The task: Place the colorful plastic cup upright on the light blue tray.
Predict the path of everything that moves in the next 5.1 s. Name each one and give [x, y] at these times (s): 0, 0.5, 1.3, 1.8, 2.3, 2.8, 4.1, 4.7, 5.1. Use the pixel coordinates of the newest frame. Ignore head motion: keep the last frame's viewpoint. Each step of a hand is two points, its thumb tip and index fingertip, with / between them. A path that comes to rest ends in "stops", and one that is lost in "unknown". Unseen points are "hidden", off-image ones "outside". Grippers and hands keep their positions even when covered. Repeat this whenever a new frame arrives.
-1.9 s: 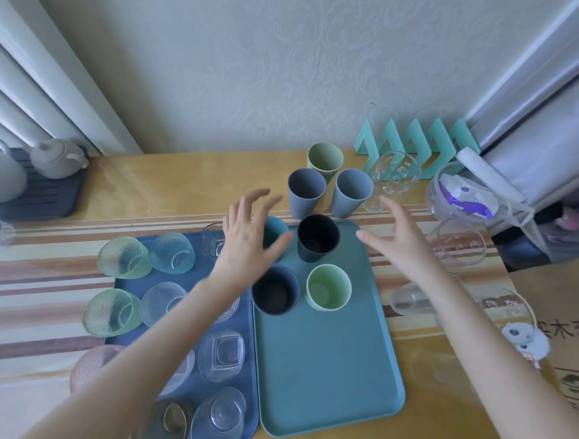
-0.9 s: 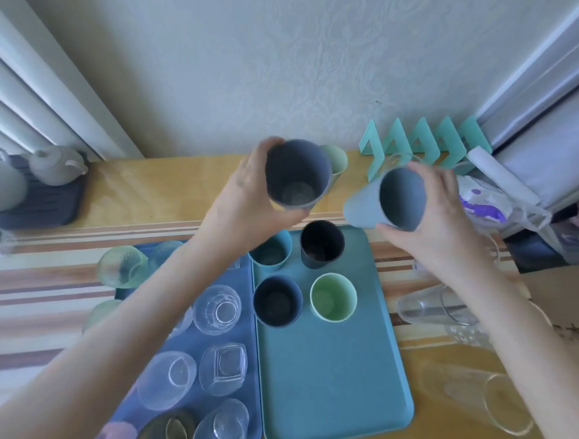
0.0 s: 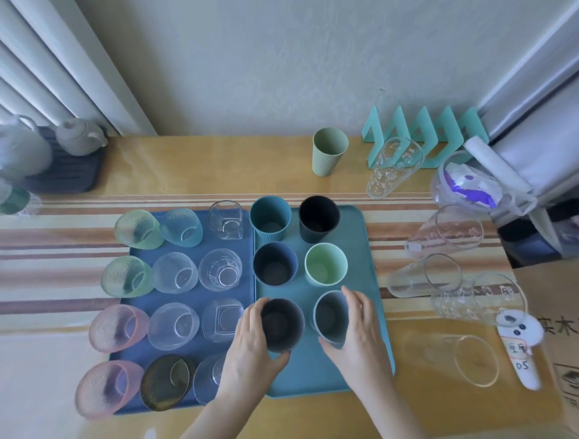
sage green ribbed plastic cup: [328, 150] [328, 150] [328, 150] [322, 150] [348, 183] [292, 398] [275, 383] stops
left hand: [287, 355]/[269, 302] [282, 350]/[263, 298] [295, 338]/[269, 275] [291, 344]/[271, 278] [273, 336]/[263, 287] [284, 360]/[264, 299] [286, 343]/[259, 290] [257, 224]/[247, 202] [258, 201]/[258, 192]
right hand: [317, 340]/[340, 289] [318, 345]/[335, 291] [338, 229]/[367, 177] [309, 157]/[343, 127] [335, 210]/[372, 146] [277, 435]/[317, 367] [236, 428]/[292, 348] [255, 274]/[288, 238] [255, 272]/[286, 242]

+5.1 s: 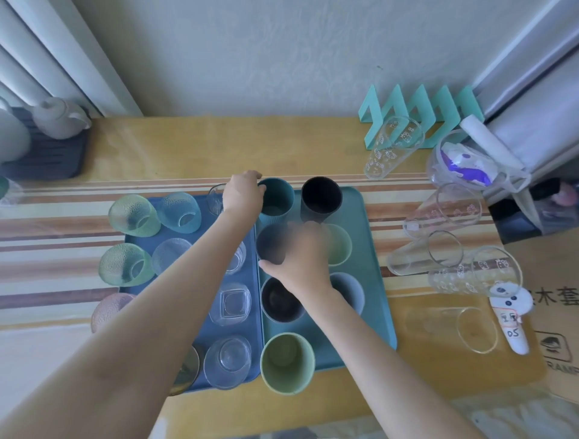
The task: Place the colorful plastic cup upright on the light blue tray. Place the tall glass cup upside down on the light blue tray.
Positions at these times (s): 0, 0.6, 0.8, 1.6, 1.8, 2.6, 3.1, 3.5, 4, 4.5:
light blue ribbed plastic cup: [349, 291] [349, 291] [349, 291] [349, 291] [349, 291] [336, 294] [363, 296] stops
mint green plastic cup: [338, 244] [338, 244] [338, 244] [324, 243] [325, 235] [333, 236] stops
plain tall clear glass: [457, 327] [457, 327] [457, 327] [457, 327] [457, 327] [457, 327] [457, 327] [457, 327] [465, 357] [356, 358]
slim tall clear glass: [425, 253] [425, 253] [425, 253] [425, 253] [425, 253] [425, 253] [425, 253] [451, 254] [467, 265] [453, 334]
left hand: [258, 183]/[258, 174] [258, 182]/[256, 187] [269, 176]/[256, 169] [286, 206]/[271, 165] [286, 204]/[265, 165] [267, 298]/[255, 272] [363, 289]/[365, 247] [458, 274]/[442, 226] [447, 284]/[459, 239] [420, 343]/[458, 316]
right hand: [260, 255]/[290, 224] [305, 216]/[316, 167] [309, 211]/[309, 172] [312, 261]/[329, 216] [314, 250]/[331, 210] [323, 315]/[345, 264] [398, 339]/[455, 298] [448, 335]/[502, 316] [452, 376]/[496, 342] [334, 378]/[367, 333]

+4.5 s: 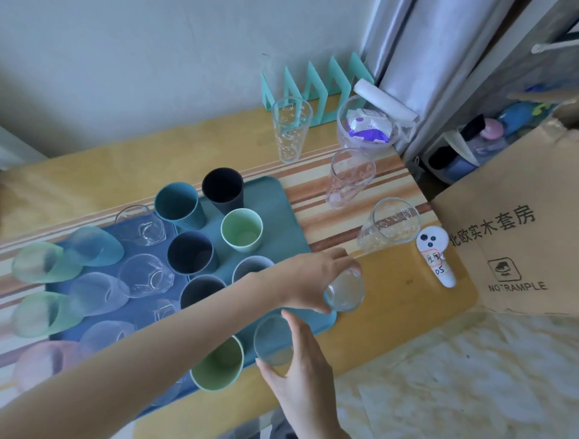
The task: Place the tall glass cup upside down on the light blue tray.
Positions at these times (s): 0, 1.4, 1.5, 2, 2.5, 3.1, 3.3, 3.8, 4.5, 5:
plain tall clear glass: [275, 338] [264, 342] [264, 342] [266, 337] [274, 331] stops
slim tall clear glass: [342, 290] [326, 317] stops
pink-tinted tall glass: [350, 177] [350, 177] [350, 177] [350, 177] [350, 177] [350, 177] [350, 177] [350, 177] [355, 177] [346, 161]
left hand: [329, 306]/[358, 271] [309, 340]/[332, 277] [284, 347]/[299, 281] [273, 377]/[273, 307] [281, 361]/[283, 306] [281, 360]/[284, 304] [292, 369]/[282, 294] [318, 206]/[319, 154] [361, 194]/[353, 138] [345, 182]/[347, 120]
right hand: [254, 362]/[280, 312] [316, 345]/[341, 283] [311, 342]/[327, 286] [311, 340]/[325, 294] [311, 340]/[325, 294] [310, 341]/[325, 289] [318, 341]/[341, 274] [368, 235]/[412, 184] [370, 230]/[401, 191] [369, 232]/[397, 189]

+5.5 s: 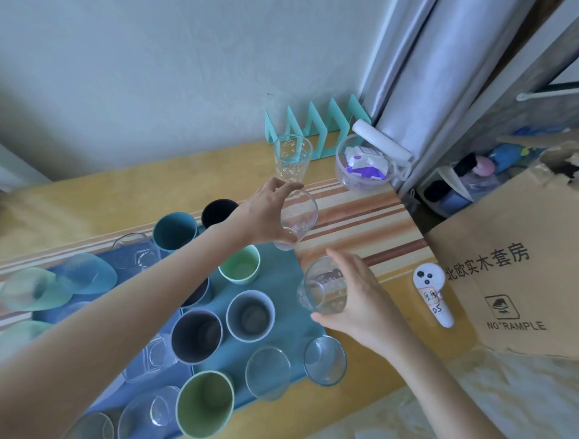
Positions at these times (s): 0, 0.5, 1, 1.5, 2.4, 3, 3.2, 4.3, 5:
tall glass with white lettering: [323, 286] [294, 302] [292, 304] [293, 304] stops
pink-tinted tall glass: [296, 217] [294, 218] [289, 237] [287, 247] [275, 248] [273, 245] [272, 243] [278, 248] [278, 248]
tall glass with white floral pattern: [292, 158] [292, 158] [292, 158] [292, 158] [292, 158] [292, 158] [292, 158] [269, 171] [260, 208]
left hand: [296, 240]/[302, 184] [294, 242]/[301, 186] [286, 258]/[298, 205] [289, 270]/[295, 218] [249, 267]/[244, 221] [247, 279]/[246, 235] [246, 280]/[245, 237] [199, 239]/[200, 211] [170, 243]/[166, 215]
right hand: [310, 312]/[325, 245] [283, 326]/[293, 265] [280, 331]/[290, 264] [278, 336]/[291, 264] [273, 258]/[277, 209] [270, 263]/[268, 215] [263, 267]/[267, 213] [263, 185]/[272, 136] [249, 222]/[258, 175]

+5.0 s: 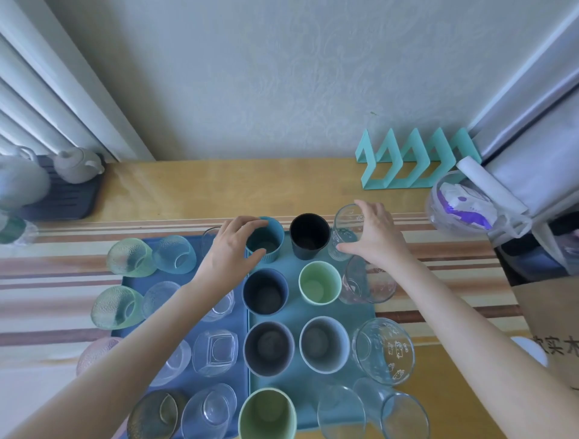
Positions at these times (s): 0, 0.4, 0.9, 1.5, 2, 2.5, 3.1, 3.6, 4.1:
plain tall clear glass: [339, 409] [339, 409] [339, 409] [339, 409] [339, 409] [339, 409] [339, 409] [342, 423] [340, 428]
left hand: [261, 248]/[264, 221] [246, 254]/[247, 225] [270, 253]/[259, 208] [258, 262]/[248, 218] [221, 329]/[217, 284] [262, 368]/[261, 320] outside/[361, 394] outside/[351, 404] outside/[349, 388]
right hand: [337, 244]/[356, 198] [327, 247]/[353, 190] [293, 252]/[305, 219] [317, 240]/[339, 195] [360, 378]/[388, 306] [371, 372]/[415, 301] outside/[402, 391] outside/[402, 388] outside/[411, 381]

